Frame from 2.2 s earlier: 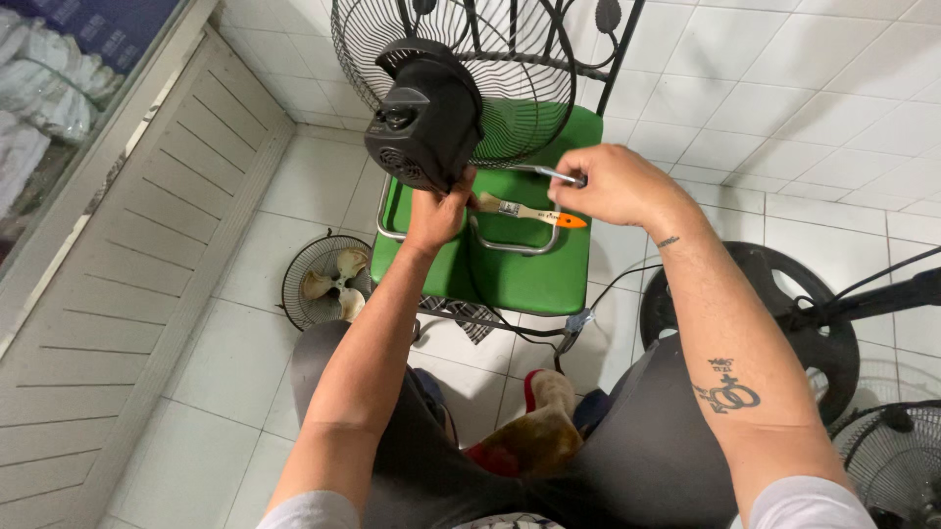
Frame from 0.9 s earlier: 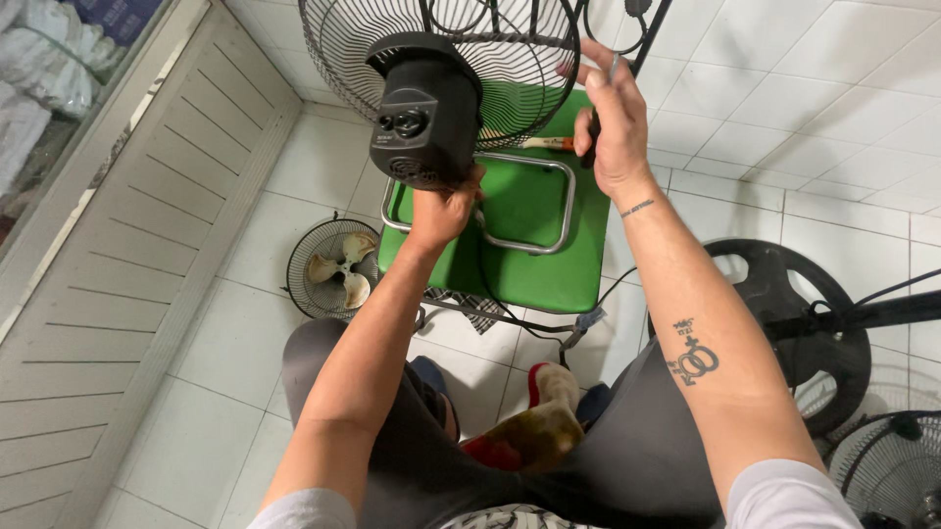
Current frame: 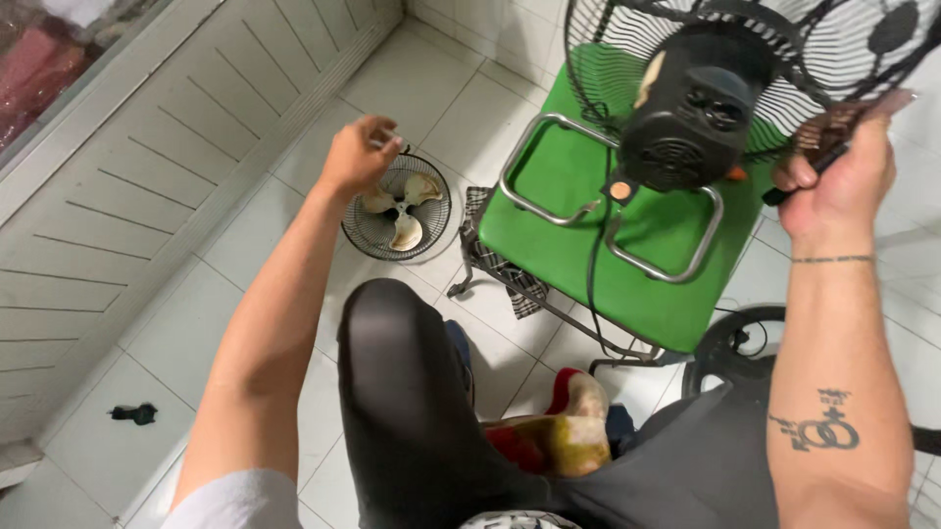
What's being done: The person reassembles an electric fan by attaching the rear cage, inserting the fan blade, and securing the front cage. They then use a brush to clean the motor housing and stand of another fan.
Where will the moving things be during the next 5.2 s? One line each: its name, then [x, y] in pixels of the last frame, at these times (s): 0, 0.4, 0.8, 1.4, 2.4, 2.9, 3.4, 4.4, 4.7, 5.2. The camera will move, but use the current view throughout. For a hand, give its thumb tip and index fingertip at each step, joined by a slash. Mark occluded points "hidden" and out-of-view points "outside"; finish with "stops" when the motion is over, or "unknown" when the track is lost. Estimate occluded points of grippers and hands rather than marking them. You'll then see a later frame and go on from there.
black fan motor with rear wire cage: [716, 81] [759, 137] [766, 145] [742, 121] [667, 66] [656, 71] [654, 71] [683, 86] [685, 68] [674, 78]
metal wrench tool with black handle: [816, 165] [824, 169] [833, 174] [845, 180] [830, 145] [861, 117] [851, 121] [834, 127] [817, 123] [788, 132]
small metal bolt: hidden hidden hidden [379, 170] [577, 193] [580, 190] [582, 185] [586, 185] [590, 190] [575, 183]
left hand: [398, 142]/[391, 125] [378, 243]/[379, 232] [372, 250]/[370, 251] [381, 179]/[383, 166] [586, 202]/[587, 177] [592, 200]/[585, 181] [601, 198]/[592, 175] [609, 195]/[586, 175] [601, 198]/[594, 179] [573, 185]/[590, 163]
right hand: [900, 107]/[835, 140] [893, 174]/[845, 195] [904, 141]/[848, 151] [901, 149]/[854, 177] [895, 95]/[825, 131] [874, 100]/[808, 139] [857, 101]/[801, 141] [815, 102]/[823, 95] [772, 116]/[801, 99] [748, 132]/[769, 122]

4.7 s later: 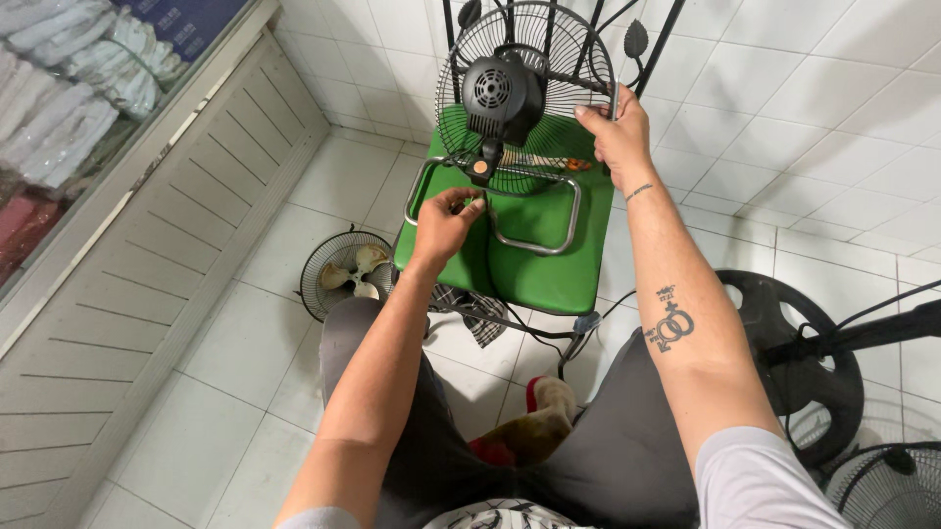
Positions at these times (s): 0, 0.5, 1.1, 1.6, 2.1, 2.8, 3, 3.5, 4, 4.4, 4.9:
black fan motor with rear wire cage: [510, 94] [512, 104] [511, 124] [530, 118] stops
metal wrench tool with black handle: [613, 106] [607, 119] [600, 136] [593, 130] [568, 213] [577, 210] [562, 222] [578, 210] [575, 209] [557, 226] [584, 209]
small metal bolt: [473, 200] [458, 197] [453, 190] [474, 197] [538, 219] [541, 214] [531, 213] [539, 214] [538, 214] [523, 219] [531, 208]
left hand: [482, 203]/[476, 191] [455, 198]/[465, 179] [444, 189]/[446, 181] [464, 192]/[464, 192] [534, 220]/[532, 215] [536, 212]/[533, 216] [527, 205]/[522, 234] [534, 212]/[530, 209] [537, 220]/[531, 207] [514, 200]/[515, 232] [514, 209]/[519, 209]
right hand: [579, 110]/[598, 94] [576, 126]/[595, 116] [572, 137]/[596, 133] [563, 141]/[583, 132] [545, 211]/[541, 231] [547, 215]/[547, 210] [543, 221]/[546, 208] [550, 209]/[547, 219] [550, 208]/[546, 217] [537, 223]/[540, 212] [551, 205]/[544, 204]

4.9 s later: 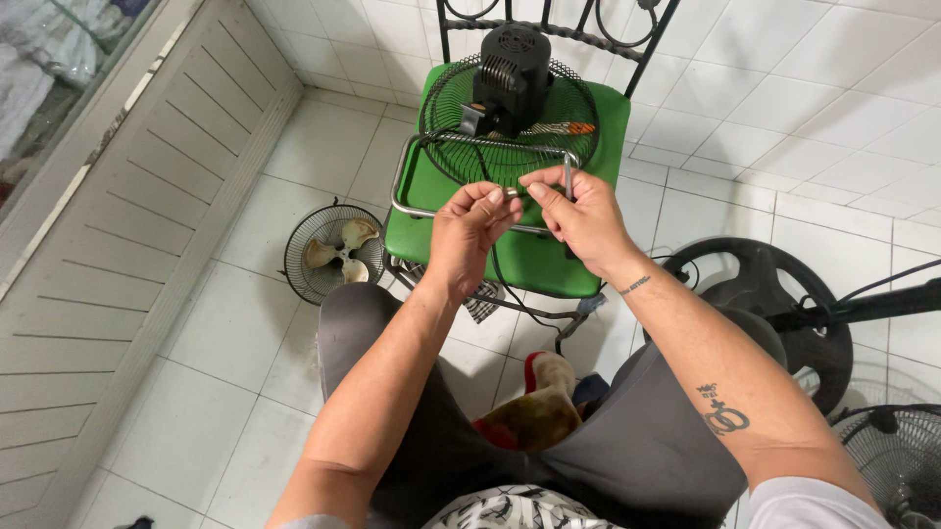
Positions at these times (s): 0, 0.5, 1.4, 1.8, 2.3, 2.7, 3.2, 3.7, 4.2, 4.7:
black fan motor with rear wire cage: [510, 91] [510, 91] [510, 91] [510, 91] [510, 91] [510, 91] [510, 91] [494, 99] [497, 63] [493, 64]
metal wrench tool with black handle: [569, 191] [567, 199] [527, 224] [535, 212] [514, 224] [518, 212] [608, 158] [595, 167] [631, 65] [631, 70]
small metal bolt: [512, 191] [526, 207] [496, 211] [498, 212] [493, 212] [498, 198] hidden hidden hidden hidden
left hand: [493, 192]/[499, 191] [528, 213]/[530, 194] [487, 196]/[491, 192] [486, 198]/[491, 195] [478, 195]/[483, 191] [475, 194]/[478, 187] [410, 104]/[426, 134] [474, 122]/[463, 159] [477, 152]/[474, 157] [465, 174]/[465, 162]
right hand: [534, 188]/[525, 186] [530, 199]/[538, 183] [496, 225]/[509, 207] [502, 217]/[513, 198] [490, 239]/[504, 218] [504, 212]/[517, 218] [594, 130]/[590, 135] [565, 129]/[569, 152] [585, 68]/[601, 57] [576, 76]/[598, 52]

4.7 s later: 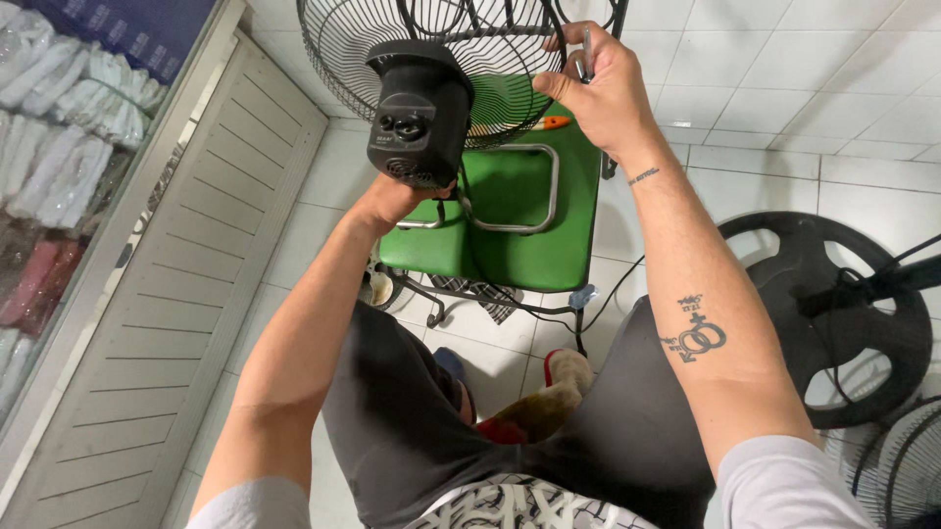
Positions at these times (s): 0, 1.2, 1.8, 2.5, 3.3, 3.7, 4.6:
black fan motor with rear wire cage: [423, 91] [423, 103] [444, 99] [424, 100] [394, 103] [397, 110] [388, 112]
metal wrench tool with black handle: [587, 62] [566, 98] [509, 176] [512, 181] [494, 212] [496, 209] [542, 203]
left hand: [450, 190]/[450, 179] [438, 187]/[442, 173] [463, 190]/[466, 179] [467, 195]/[469, 181] [463, 190]/[467, 181] [470, 189]/[474, 190] [460, 200]/[469, 182]
right hand: [530, 80]/[551, 50] [560, 107]/[556, 103] [499, 197]/[496, 186] [479, 184]/[494, 187] [467, 210]/[469, 193] [473, 207]/[483, 212] [514, 190]/[514, 187]

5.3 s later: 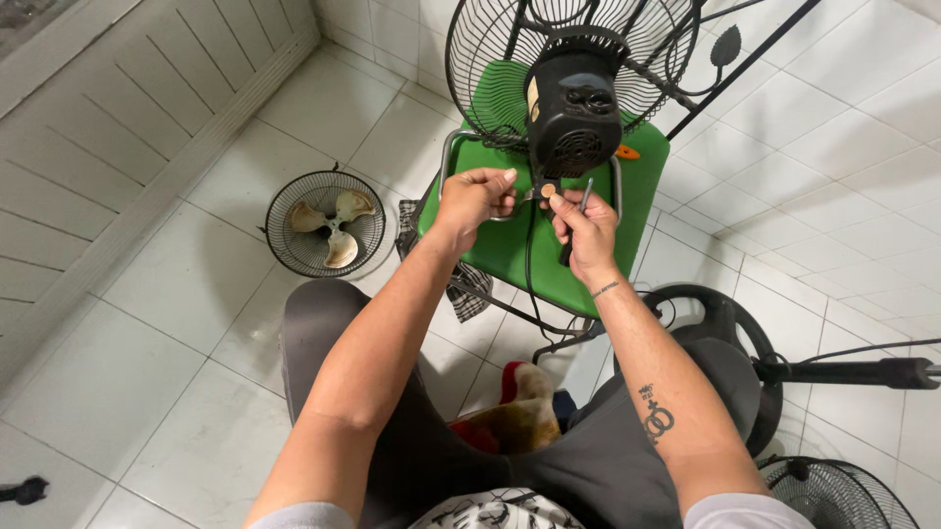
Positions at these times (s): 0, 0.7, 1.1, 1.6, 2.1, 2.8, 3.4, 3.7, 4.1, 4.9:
left hand: [510, 173]/[513, 180] [515, 186]/[518, 178] [526, 191]/[526, 180] [527, 190]/[526, 183] [528, 190]/[524, 169] [519, 188]/[506, 157] [521, 187]/[512, 167] [524, 189]/[517, 168] [525, 188]/[515, 156] [527, 190]/[515, 154]

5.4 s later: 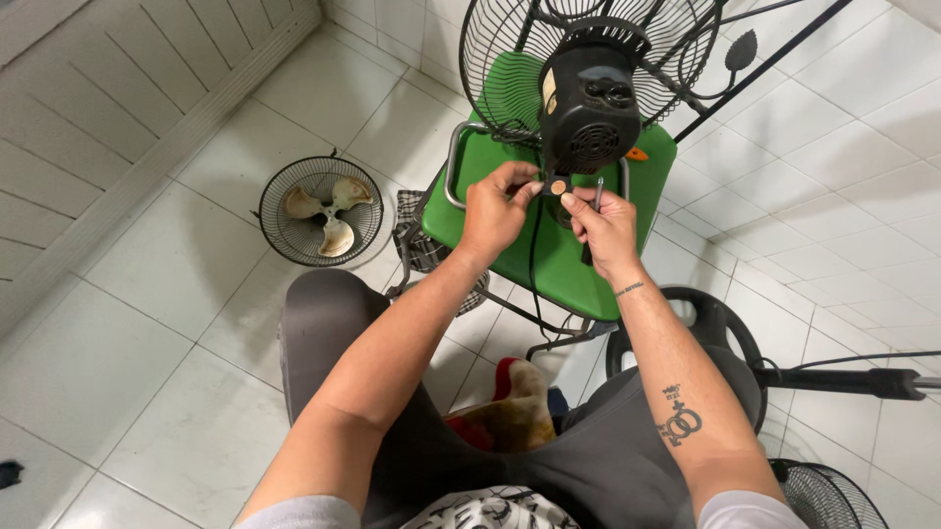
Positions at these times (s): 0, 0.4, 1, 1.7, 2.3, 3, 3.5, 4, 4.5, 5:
left hand: [536, 187]/[534, 169] [535, 188]/[542, 145] [540, 187]/[537, 158] [537, 185]/[534, 158] [540, 188]/[531, 161] [538, 188]/[534, 150] [541, 184]/[530, 146] stops

